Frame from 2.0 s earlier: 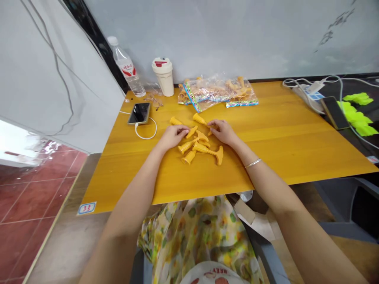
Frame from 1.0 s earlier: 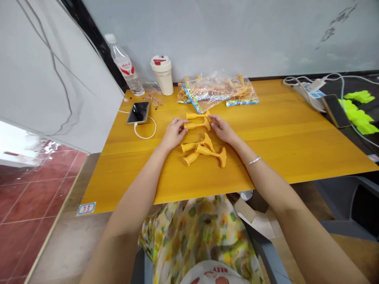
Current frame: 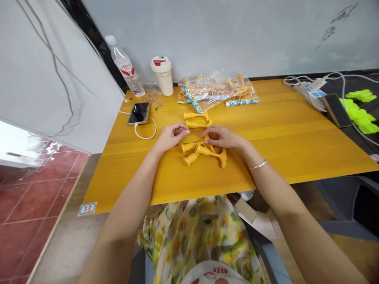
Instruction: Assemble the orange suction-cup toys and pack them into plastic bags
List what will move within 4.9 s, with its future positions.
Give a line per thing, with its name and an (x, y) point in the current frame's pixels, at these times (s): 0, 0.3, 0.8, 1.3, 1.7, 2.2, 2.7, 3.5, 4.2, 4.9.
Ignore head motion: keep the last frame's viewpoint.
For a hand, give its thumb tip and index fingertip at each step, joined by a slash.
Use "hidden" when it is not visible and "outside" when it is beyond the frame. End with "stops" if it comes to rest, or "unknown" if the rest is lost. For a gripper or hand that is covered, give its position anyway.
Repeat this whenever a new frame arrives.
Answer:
orange T-handle corkscrew: (203, 116) (203, 116) (203, 116) (203, 116) (203, 116) (203, 116) (203, 116) (203, 116) (203, 116) (195, 115)
orange T-handle corkscrew: (206, 125) (206, 125) (206, 125) (206, 125) (206, 125) (206, 125) (206, 125) (206, 125) (206, 125) (198, 123)
orange T-handle corkscrew: (204, 141) (207, 136) (202, 123) (210, 124) (210, 125) (210, 127) (210, 127) (210, 127) (210, 127) (199, 132)
orange T-handle corkscrew: (220, 157) (220, 157) (220, 157) (220, 157) (220, 157) (219, 136) (213, 134) (214, 135) (214, 135) (201, 141)
orange T-handle corkscrew: (203, 148) (203, 148) (203, 148) (203, 148) (203, 148) (203, 148) (203, 148) (215, 156) (207, 156) (207, 156)
orange corkscrew sheath: (189, 115) (189, 115) (189, 115) (189, 115) (189, 115) (189, 115) (189, 115) (189, 115) (189, 115) (181, 113)
orange corkscrew sheath: (191, 124) (191, 124) (191, 124) (191, 124) (191, 124) (191, 124) (191, 124) (191, 124) (191, 124) (183, 123)
orange corkscrew sheath: (188, 147) (192, 137) (185, 129) (193, 129) (194, 130) (195, 128) (195, 128) (195, 128) (195, 128) (183, 130)
orange corkscrew sheath: (203, 150) (203, 150) (203, 150) (203, 150) (203, 150) (197, 135) (197, 136) (196, 136) (196, 136) (183, 139)
orange corkscrew sheath: (191, 159) (191, 159) (191, 159) (191, 159) (191, 159) (191, 159) (191, 159) (195, 156) (188, 151) (188, 151)
left hand: (189, 131)/(188, 131) (192, 134)/(190, 133) (188, 133)/(187, 129) (194, 132)/(193, 127) (198, 137)/(198, 129) (199, 139)/(197, 134) (196, 136)/(195, 132) (184, 125)/(185, 124) (177, 118)/(181, 115) unknown
right hand: (205, 142)/(203, 138) (208, 135)/(207, 131) (212, 129)/(210, 127) (222, 116)/(222, 118) (214, 123)/(214, 117) (219, 119)/(218, 114) (215, 122)/(211, 121) (206, 156)/(206, 155) (212, 114)/(212, 108) (208, 113)/(202, 109)

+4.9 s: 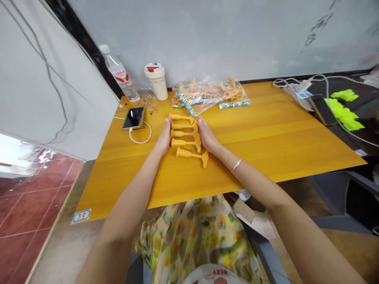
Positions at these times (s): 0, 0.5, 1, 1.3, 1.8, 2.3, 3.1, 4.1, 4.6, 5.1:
orange T-handle corkscrew: (202, 158) (202, 158) (202, 158) (202, 158) (202, 158) (202, 158) (196, 160) (189, 162) stops
orange corkscrew sheath: (184, 153) (184, 153) (184, 153) (184, 153) (184, 153) (184, 153) (180, 156) (169, 157) stops
right hand: (200, 116)/(195, 113) (204, 113)/(198, 112) (207, 104)/(202, 101) (204, 101)/(201, 99) (203, 121)/(203, 118) (198, 114)/(196, 113) (188, 160)/(192, 157) (196, 129)/(194, 118) (195, 130)/(190, 121) (196, 129)/(192, 121)

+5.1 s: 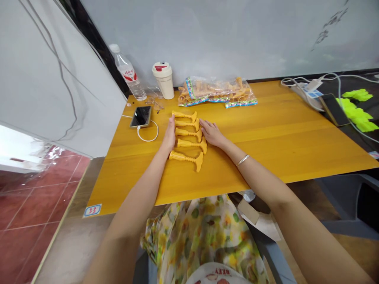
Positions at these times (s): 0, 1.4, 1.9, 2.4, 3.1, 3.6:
orange T-handle corkscrew: (192, 117) (193, 114) (204, 117) (209, 112) (222, 117) (224, 115)
orange corkscrew sheath: (178, 114) (179, 114) (185, 119) (157, 120) (167, 123) (167, 123)
left hand: (170, 116)/(178, 112) (178, 116)/(178, 111) (180, 116)/(180, 116) (154, 109)/(156, 118) (167, 128)/(169, 121) (164, 128)/(166, 113)
right hand: (202, 128)/(198, 120) (204, 126)/(200, 120) (201, 120)/(197, 117) (212, 115)/(206, 117) (227, 124)/(221, 121) (208, 125)/(199, 122)

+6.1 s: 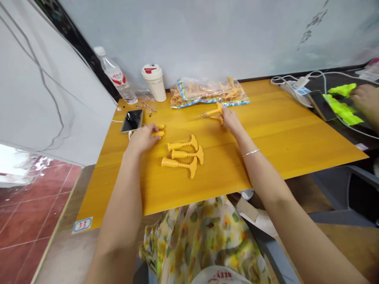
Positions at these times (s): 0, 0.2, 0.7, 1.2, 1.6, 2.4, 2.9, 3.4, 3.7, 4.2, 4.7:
orange T-handle corkscrew: hidden (214, 119) (218, 126) (213, 125) (213, 124) (216, 124) stops
orange T-handle corkscrew: (191, 143) (191, 143) (191, 143) (191, 143) (191, 143) (196, 132) (194, 131) (214, 128) (217, 131) (218, 131) (218, 136)
orange corkscrew sheath: (174, 146) (174, 146) (174, 146) (174, 146) (176, 145) (171, 133) (151, 130) (161, 140) (161, 142) (161, 143) hidden
left hand: (159, 137)/(157, 133) (160, 130)/(156, 128) (160, 128)/(157, 126) (176, 151)/(173, 145) (178, 148)/(175, 146) (171, 128)/(171, 131) (151, 121)/(150, 124) (162, 144)/(159, 139) (161, 146)/(159, 141) (160, 142)/(158, 137) (172, 144)/(169, 140)

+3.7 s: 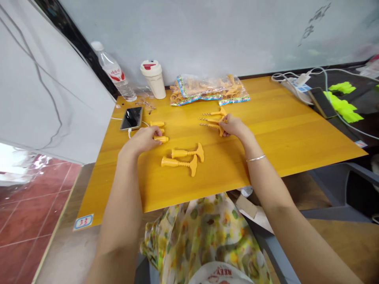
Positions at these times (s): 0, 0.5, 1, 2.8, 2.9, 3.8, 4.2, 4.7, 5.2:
orange T-handle corkscrew: (198, 152) (198, 152) (198, 152) hidden (230, 105) (209, 136) (209, 138) (214, 133) (212, 127)
orange corkscrew sheath: (179, 153) (179, 153) (179, 153) (150, 121) (151, 124) (164, 146) stops
left hand: (161, 143)/(159, 138) (160, 139)/(158, 135) (172, 141)/(169, 137) (154, 122)/(147, 122) unknown
right hand: (220, 124)/(220, 124) (220, 122)/(226, 118) (217, 119)/(221, 115) unknown

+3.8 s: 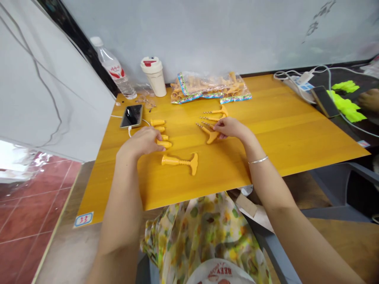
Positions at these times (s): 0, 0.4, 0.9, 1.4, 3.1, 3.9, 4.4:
orange T-handle corkscrew: (210, 135) (210, 136) (215, 131) (213, 125) (225, 140) stops
left hand: (163, 149)/(160, 143) (162, 149)/(160, 143) (163, 149)/(161, 141) (165, 125)/(160, 122) (173, 163)/(174, 155) (174, 164)/(174, 154) (173, 164)/(168, 156)
right hand: (211, 128)/(215, 132) (208, 131)/(210, 131) (212, 131)/(215, 132) (208, 126)/(209, 123) (187, 161)/(187, 147) (193, 159)/(191, 150) (201, 159)/(195, 153)

